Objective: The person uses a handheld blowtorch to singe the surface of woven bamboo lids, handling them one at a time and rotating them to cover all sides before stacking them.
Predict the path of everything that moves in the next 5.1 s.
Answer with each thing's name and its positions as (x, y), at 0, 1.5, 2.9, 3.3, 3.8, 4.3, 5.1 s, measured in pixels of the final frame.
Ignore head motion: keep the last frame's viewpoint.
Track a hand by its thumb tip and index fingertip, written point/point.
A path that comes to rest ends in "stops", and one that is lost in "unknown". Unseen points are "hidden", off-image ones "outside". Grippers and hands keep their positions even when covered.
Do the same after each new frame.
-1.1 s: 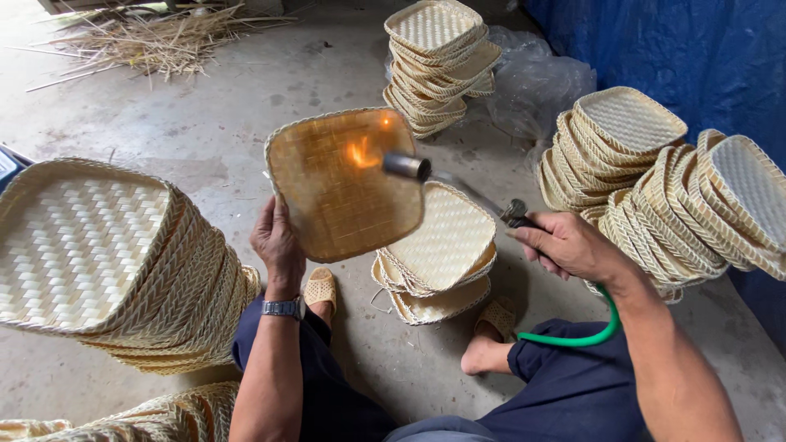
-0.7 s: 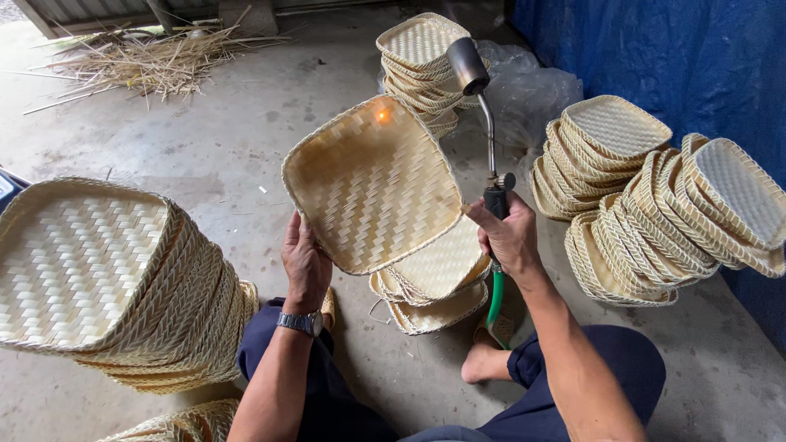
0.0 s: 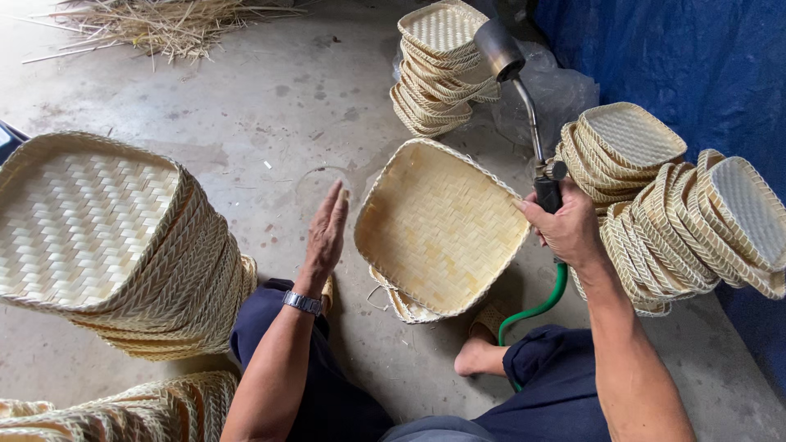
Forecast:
square woven bamboo lid: (441, 227) (382, 198) (322, 170) (340, 183) (349, 195) (355, 214) (425, 241)
blowtorch with green hose: (543, 168) (466, 225) (492, 229) (492, 213) (515, 220) (536, 205) (477, 196)
left hand: (341, 202)/(334, 183) (322, 203)/(324, 190) (262, 198)/(261, 190) (279, 196)/(279, 188) (285, 193)/(284, 180) (290, 187)/(292, 176) (449, 299)/(439, 266)
right hand: (520, 205)/(531, 205) (477, 250)/(479, 250) (499, 253)/(518, 262) (495, 233)/(513, 242) (518, 234)/(536, 258) (534, 229)/(545, 246) (456, 227)/(467, 230)

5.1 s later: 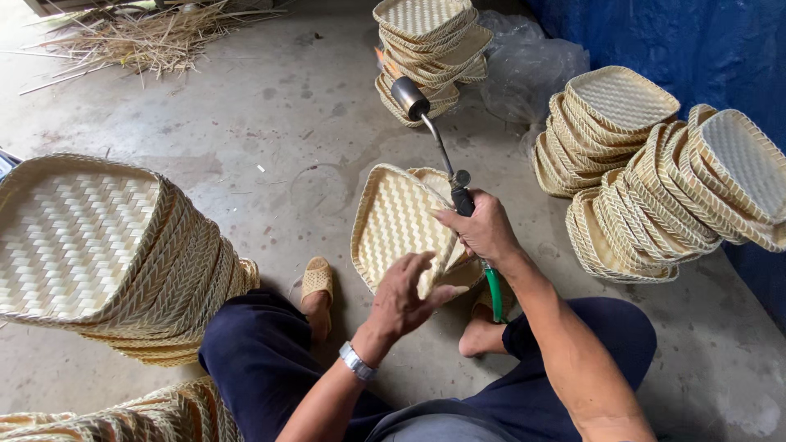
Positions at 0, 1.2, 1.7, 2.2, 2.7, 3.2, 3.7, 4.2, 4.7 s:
square woven bamboo lid: (408, 231) (326, 205) (328, 204) (320, 196) (318, 202) (275, 189) (282, 189) (277, 188) (273, 181)
blowtorch with green hose: (453, 179) (456, 216) (412, 246) (450, 212) (406, 246) (431, 267) (415, 265) (410, 263) (447, 252)
left hand: (440, 285)/(426, 254) (265, 219)/(273, 213) (270, 222)/(277, 218) (254, 222)/(261, 219) (259, 220)/(266, 221) (218, 229)/(224, 220) (225, 228)/(231, 223) (221, 229)/(230, 225) (213, 230)/(219, 219)
right hand: (437, 213)/(449, 215) (458, 234)/(470, 254) (429, 259)/(427, 263) (454, 237)/(457, 247) (421, 266)/(422, 261) (450, 291)/(447, 282) (434, 282)/(434, 274) (432, 277)/(433, 270) (463, 267)/(456, 258)

